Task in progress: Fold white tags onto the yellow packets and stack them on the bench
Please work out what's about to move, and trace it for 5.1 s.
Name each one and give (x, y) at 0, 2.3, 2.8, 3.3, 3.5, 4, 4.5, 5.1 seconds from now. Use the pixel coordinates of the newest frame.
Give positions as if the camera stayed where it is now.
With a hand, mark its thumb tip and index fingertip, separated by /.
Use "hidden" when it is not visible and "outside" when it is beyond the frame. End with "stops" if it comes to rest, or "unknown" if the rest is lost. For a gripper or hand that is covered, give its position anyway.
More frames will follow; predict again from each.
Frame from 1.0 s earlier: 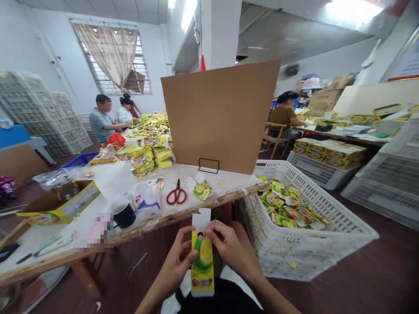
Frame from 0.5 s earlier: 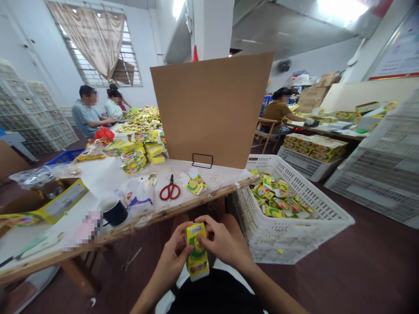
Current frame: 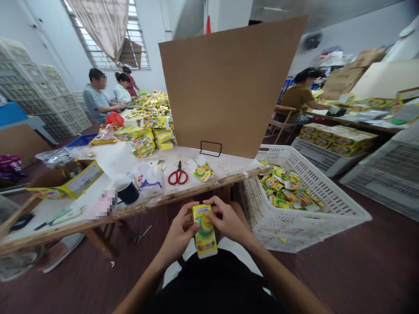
yellow packet with white flap: (203, 172) (198, 172) (198, 177) (196, 182) (189, 203) (189, 227) (189, 235) (193, 224)
right hand: (207, 214)/(204, 206) (200, 170)/(203, 169) (204, 174)/(204, 172) (204, 184)/(206, 180) (198, 204)/(200, 198) (197, 222)/(190, 214) (196, 222)/(198, 205) (200, 217)/(200, 207)

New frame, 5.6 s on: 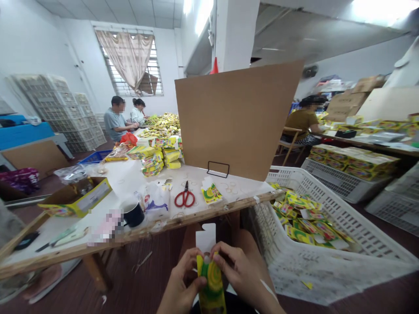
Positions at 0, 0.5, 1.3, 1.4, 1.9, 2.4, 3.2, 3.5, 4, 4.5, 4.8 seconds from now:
yellow packet with white flap: (211, 194) (211, 194) (211, 194) (211, 194) (211, 194) (209, 193) (196, 228) (195, 247) (204, 262) (200, 261) (197, 260)
left hand: (209, 276)/(204, 254) (206, 271)/(204, 247) (209, 271)/(206, 247) (211, 270)/(208, 246) (213, 270)/(214, 257) (206, 272)/(209, 260) (192, 248)/(193, 240) (196, 256)/(199, 253) (198, 259)/(209, 252) (198, 256)/(201, 247) (198, 255)/(201, 250)
right hand: (213, 255)/(210, 262) (214, 258)/(208, 246) (211, 256)/(203, 244) (215, 253)/(207, 244) (220, 195)/(226, 192) (213, 194)/(217, 191) (208, 216)/(206, 220) (201, 251)/(190, 229) (199, 251)/(204, 247) (200, 246)/(201, 242) (202, 253)/(200, 249)

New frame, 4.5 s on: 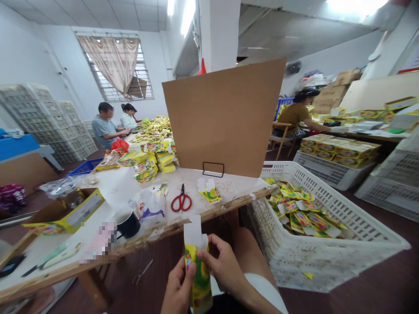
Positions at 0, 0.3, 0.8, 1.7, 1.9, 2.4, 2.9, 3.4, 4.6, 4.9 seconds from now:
yellow packet with white flap: (198, 269) (195, 269) (197, 257) (206, 277) (206, 278) (204, 278) (218, 229) (199, 278) hidden hidden
yellow packet with white flap: (210, 194) (210, 194) (210, 194) (210, 194) (210, 194) (210, 194) (210, 194) (210, 194) (184, 246) (192, 266)
left hand: (196, 263)/(199, 253) (196, 263)/(199, 257) (195, 263)/(187, 250) (202, 273)/(199, 251) (202, 273)/(198, 248) (200, 272)/(197, 247) (203, 270)/(191, 240) (189, 262)/(193, 248) (178, 245)/(193, 243) (188, 257)/(198, 250)
right hand: (197, 253)/(199, 248) (200, 260)/(198, 256) (204, 254)/(205, 251) (211, 257)/(204, 251) (211, 262)/(205, 244) (207, 263)/(202, 246) (231, 220)/(225, 215) (200, 249)/(200, 247) (195, 275)/(186, 270) (197, 263)/(194, 235)

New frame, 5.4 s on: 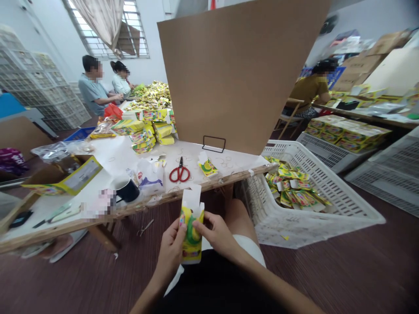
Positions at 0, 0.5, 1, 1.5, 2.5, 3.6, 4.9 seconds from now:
yellow packet with white flap: (192, 229) (199, 226) (202, 235) (197, 242) (199, 244) hidden hidden
left hand: (189, 223)/(192, 217) (193, 229)/(186, 206) (198, 238)/(189, 209) (198, 239)/(197, 215) (196, 235)/(196, 213) (190, 229)/(192, 217) (195, 233)/(197, 221)
right hand: (194, 221)/(193, 217) (203, 221)/(201, 203) (206, 218)/(204, 199) (202, 227)/(200, 217) (206, 221)/(199, 213) (207, 173)/(215, 166) (210, 164)/(212, 164)

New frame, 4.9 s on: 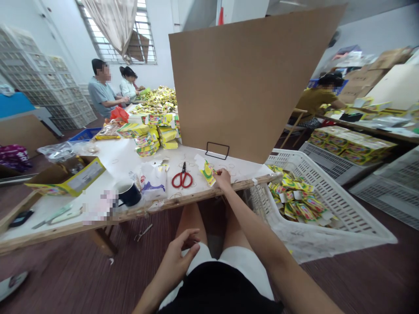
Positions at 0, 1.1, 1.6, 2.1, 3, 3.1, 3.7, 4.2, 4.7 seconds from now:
yellow packet with white flap: (208, 173) (192, 243) (194, 249) (193, 245) (203, 253) (202, 257) (201, 255) (198, 256) (200, 258)
left hand: (199, 244)/(200, 231) (192, 235)/(192, 226) (188, 233)/(203, 246) (193, 234)/(199, 230) (199, 249)/(192, 218) (199, 250)/(198, 226) stops
right hand: (214, 172)/(216, 171) (198, 244)/(194, 228) (201, 236)/(202, 229) (199, 236)/(201, 215) (209, 227)/(206, 219) (212, 222)/(207, 216) (203, 236)/(197, 221) (199, 239)/(195, 221) (200, 239)/(196, 222)

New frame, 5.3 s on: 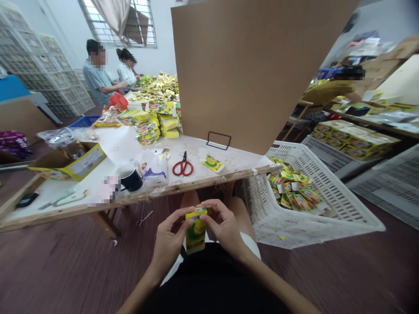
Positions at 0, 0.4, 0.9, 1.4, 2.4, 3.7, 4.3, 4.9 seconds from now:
yellow packet with white flap: (196, 230) (258, 178) hidden hidden hidden hidden hidden hidden
yellow packet with white flap: (212, 163) (212, 163) (211, 163) (185, 203) (199, 235) (199, 221) (203, 232) (200, 234)
left hand: (193, 221)/(194, 211) (191, 217)/(185, 198) (188, 217)/(189, 209) (184, 210)/(184, 202) (198, 228)/(206, 231) (193, 222)/(186, 202) (201, 232)/(196, 205) (197, 230)/(197, 207)
right hand: (201, 216)/(200, 208) (254, 176)/(253, 174) (215, 158)/(217, 157) (201, 191)/(202, 197) (201, 217)/(206, 224) (206, 216)/(209, 200) (211, 211)/(206, 200) (203, 224)/(200, 209)

